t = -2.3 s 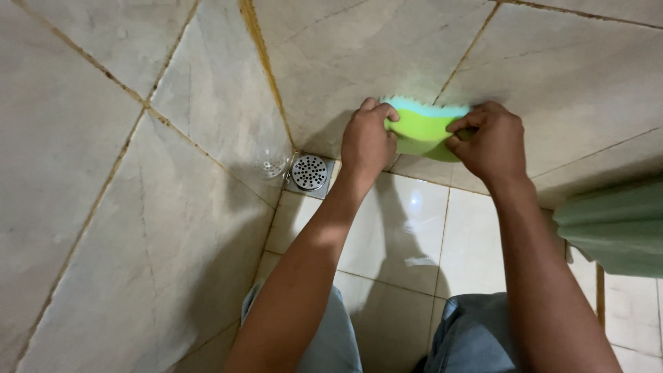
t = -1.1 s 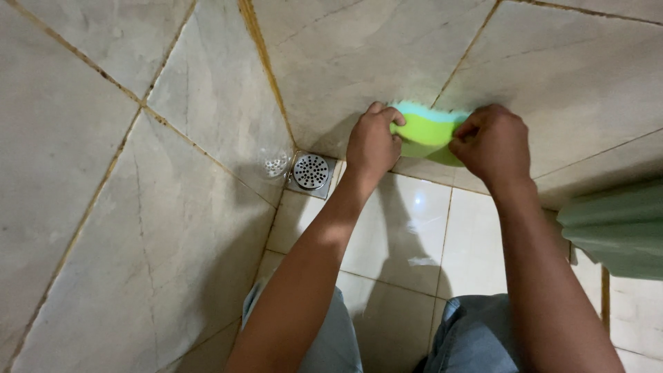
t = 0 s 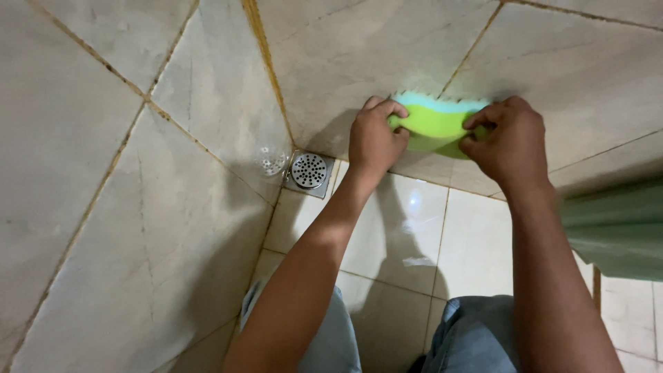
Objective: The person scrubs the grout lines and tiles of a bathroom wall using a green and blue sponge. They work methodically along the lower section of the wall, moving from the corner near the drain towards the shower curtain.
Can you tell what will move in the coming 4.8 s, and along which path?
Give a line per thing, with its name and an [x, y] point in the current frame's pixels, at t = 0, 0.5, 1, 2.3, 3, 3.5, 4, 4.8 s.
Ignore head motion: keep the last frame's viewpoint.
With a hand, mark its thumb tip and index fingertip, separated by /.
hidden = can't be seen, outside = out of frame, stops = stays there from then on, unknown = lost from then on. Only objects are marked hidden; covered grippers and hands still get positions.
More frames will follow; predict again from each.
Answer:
green and blue sponge: [435, 124] [440, 128] [443, 133] [484, 132] [503, 128] [507, 133] [506, 137] [529, 139]
left hand: [402, 129]/[404, 115] [405, 134]/[410, 120] [414, 136]/[417, 118] [451, 140]/[453, 121] [464, 136]/[471, 119] [475, 141]/[484, 126] [476, 143]/[484, 130] [501, 146]/[508, 131]
right hand: [464, 144]/[472, 125] [467, 143]/[477, 129] [470, 144]/[479, 136] [510, 143]/[520, 137] [530, 145]/[538, 135] [529, 151]/[540, 143] [525, 152]/[534, 145] [554, 154]/[564, 146]

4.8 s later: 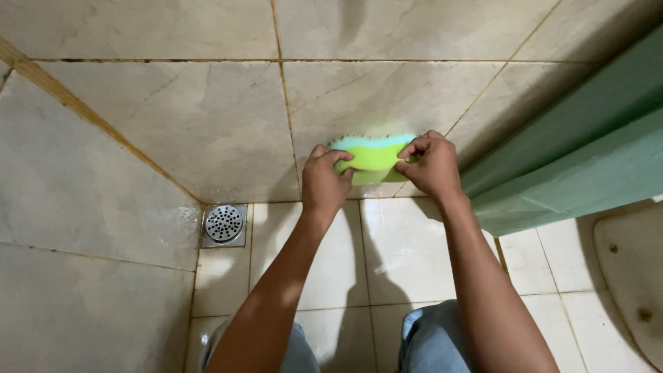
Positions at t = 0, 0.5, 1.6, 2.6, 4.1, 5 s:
green and blue sponge: [373, 160] [381, 158] [399, 153] [420, 155] [393, 183] [356, 188]
left hand: [351, 173]/[350, 158] [359, 171]/[357, 155] [376, 169]/[375, 153] [399, 169]/[399, 154] [367, 196]/[369, 182] [331, 201]/[331, 190]
right hand: [400, 166]/[405, 157] [406, 164]/[411, 154] [428, 158]/[434, 150] [449, 155]/[457, 152] [412, 187]/[415, 179] [374, 193]/[377, 187]

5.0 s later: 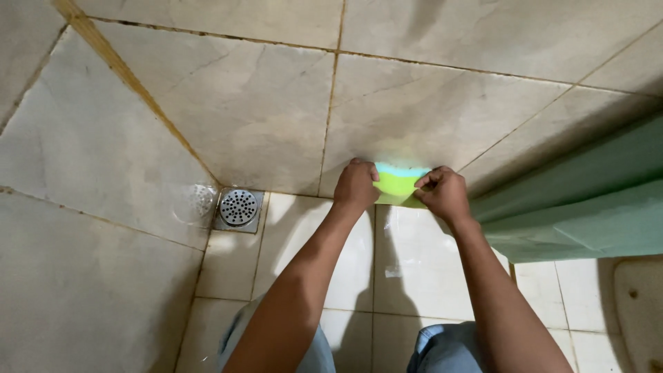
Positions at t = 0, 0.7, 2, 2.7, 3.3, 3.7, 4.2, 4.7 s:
green and blue sponge: [399, 183] [388, 180] [342, 169] [340, 163] [340, 152] [352, 139] [369, 132] [349, 137]
left hand: [371, 192]/[374, 182] [362, 185]/[360, 174] [316, 172]/[315, 165] [318, 169]/[314, 158] [316, 153]/[310, 145] [318, 144]/[315, 134] [332, 137]/[330, 124] [313, 139]/[312, 127]
right hand: [416, 192]/[420, 186] [409, 186]/[413, 177] [366, 179]/[366, 169] [364, 174]/[363, 165] [364, 163]/[363, 151] [376, 148]/[377, 139] [396, 140]/[398, 131] [377, 150]/[376, 141]

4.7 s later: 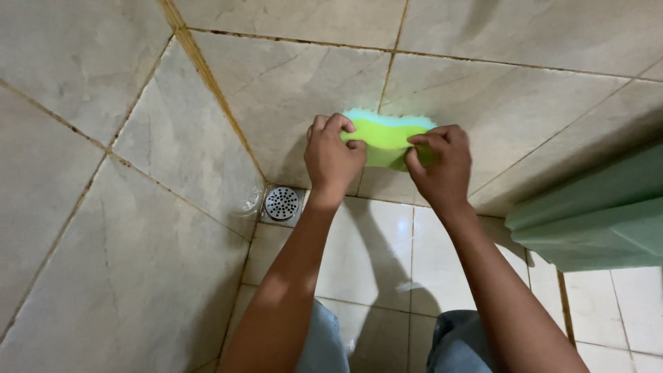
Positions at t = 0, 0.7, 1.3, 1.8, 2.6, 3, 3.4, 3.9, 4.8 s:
green and blue sponge: [386, 139] [365, 149] [354, 157] [349, 158] [338, 173] [332, 173] [331, 187] [323, 186] [299, 179]
left hand: [350, 141]/[349, 130] [334, 153]/[332, 142] [325, 162]/[323, 152] [321, 162]/[318, 153] [310, 173]/[309, 166] [303, 178]/[304, 170] [303, 186]/[307, 180] [298, 187]/[298, 182] [270, 184]/[270, 177]
right hand: [414, 151]/[414, 141] [388, 160]/[386, 149] [377, 171]/[374, 158] [374, 170]/[369, 159] [361, 181]/[359, 171] [356, 183]/[351, 173] [353, 193]/[353, 183] [345, 193]/[344, 182] [321, 189]/[318, 180]

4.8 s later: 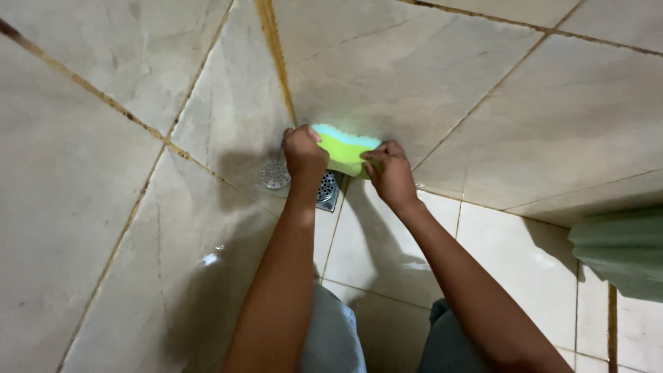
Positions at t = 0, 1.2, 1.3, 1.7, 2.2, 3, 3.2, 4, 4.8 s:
green and blue sponge: [345, 150] [403, 171] [405, 172] [435, 172] [459, 180] [489, 191] [510, 191] [479, 168] outside
left hand: [314, 148]/[316, 142] [380, 171]/[378, 164] [381, 173]/[380, 166] [412, 173]/[408, 164] [435, 183]/[434, 174] [464, 189]/[462, 183] [481, 189]/[484, 183] [449, 165]/[447, 148] outside
right hand: [367, 165]/[365, 156] [433, 186]/[430, 176] [436, 187]/[432, 178] [470, 189]/[467, 177] [490, 192]/[492, 189] [515, 202]/[515, 197] [537, 201]/[540, 198] [514, 181]/[517, 168] outside

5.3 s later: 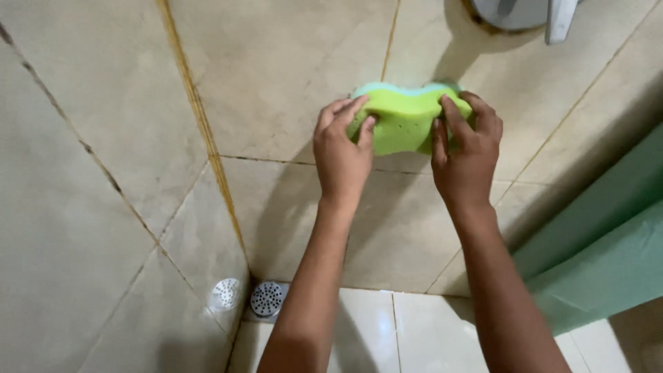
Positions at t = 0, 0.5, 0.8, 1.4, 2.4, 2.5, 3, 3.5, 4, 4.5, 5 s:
green and blue sponge: [406, 120] [414, 95] [407, 107] [411, 109] [399, 109] [408, 94] [377, 82] [353, 74] [331, 73] [321, 77] [310, 68]
left hand: [370, 120]/[364, 96] [373, 100]/[363, 67] [366, 111]/[362, 83] [369, 118]/[365, 92] [356, 120]/[345, 93] [358, 112]/[348, 78] [321, 100]/[305, 64] [293, 86]/[265, 55] [276, 88]/[255, 61] [264, 92]/[244, 66] [255, 100]/[224, 68]
right hand: [437, 122]/[441, 98] [452, 107]/[458, 80] [447, 117]/[447, 90] [454, 118]/[453, 96] [445, 109]/[445, 83] [456, 98]/[458, 71] [437, 106]/[435, 62] [404, 109]/[405, 58] [384, 112]/[378, 60] [357, 119]/[368, 56] [348, 100]/[358, 35]

